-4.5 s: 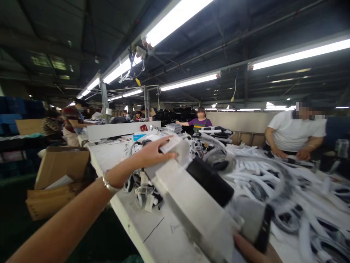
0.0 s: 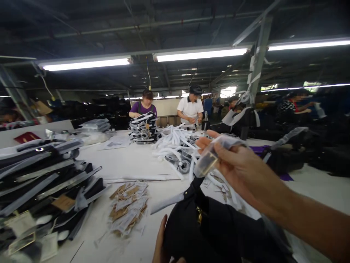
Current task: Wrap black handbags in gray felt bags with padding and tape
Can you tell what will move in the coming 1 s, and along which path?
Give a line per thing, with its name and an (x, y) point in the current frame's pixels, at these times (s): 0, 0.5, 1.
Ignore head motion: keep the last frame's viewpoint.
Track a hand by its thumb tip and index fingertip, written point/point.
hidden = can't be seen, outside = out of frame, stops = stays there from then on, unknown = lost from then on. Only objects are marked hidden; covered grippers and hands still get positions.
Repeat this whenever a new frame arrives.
black handbag with gold clasp: (211, 230) (188, 214) (188, 231)
right hand: (214, 140)/(208, 133) (196, 193)/(193, 188) (214, 250)/(209, 211)

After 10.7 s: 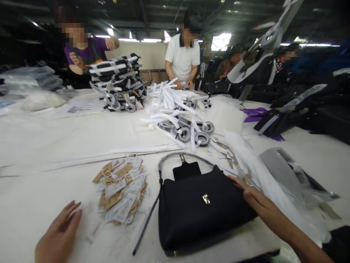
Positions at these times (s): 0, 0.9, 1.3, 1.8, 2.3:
black handbag with gold clasp: (203, 206) (212, 239) (192, 208) (199, 210) (201, 212)
right hand: (240, 192)/(230, 178) (259, 248)/(244, 221) (205, 169)/(201, 158) (210, 154)/(204, 150) (212, 161)/(208, 154)

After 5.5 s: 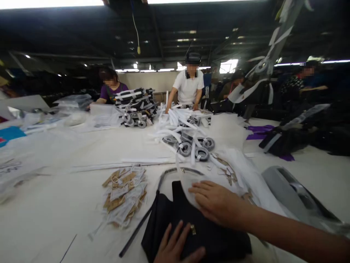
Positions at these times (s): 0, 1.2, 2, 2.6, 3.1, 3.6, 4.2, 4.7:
gray felt sheet: (192, 186) (190, 225) (191, 225) (192, 224) (190, 222) (191, 222) (192, 223) (190, 209)
right hand: (201, 204)/(194, 200) outside/(188, 243) (206, 232)/(192, 225) (210, 240)/(193, 235) (206, 239)/(192, 223) (207, 235)/(193, 220) (210, 250)/(195, 227) outside/(205, 254)

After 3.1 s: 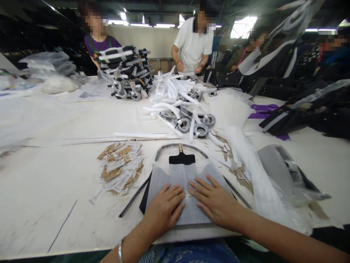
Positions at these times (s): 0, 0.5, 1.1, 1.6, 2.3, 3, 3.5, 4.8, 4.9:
gray felt sheet: (186, 191) (186, 191) (188, 192) (188, 182) (174, 181) (173, 179) (192, 193) (188, 194) (188, 194)
left hand: (182, 205)/(188, 195) (182, 205)/(187, 194) (187, 221)/(190, 198) (171, 184)/(180, 185) (173, 191)/(178, 198) (174, 195)/(182, 183) (185, 224)/(196, 203) (184, 219)/(191, 198) (184, 218)/(191, 198)
right hand: (199, 204)/(187, 192) (201, 201)/(188, 189) (203, 213)/(190, 195) (210, 227)/(201, 221) (185, 196)/(191, 194) (190, 195)/(190, 197) unknown

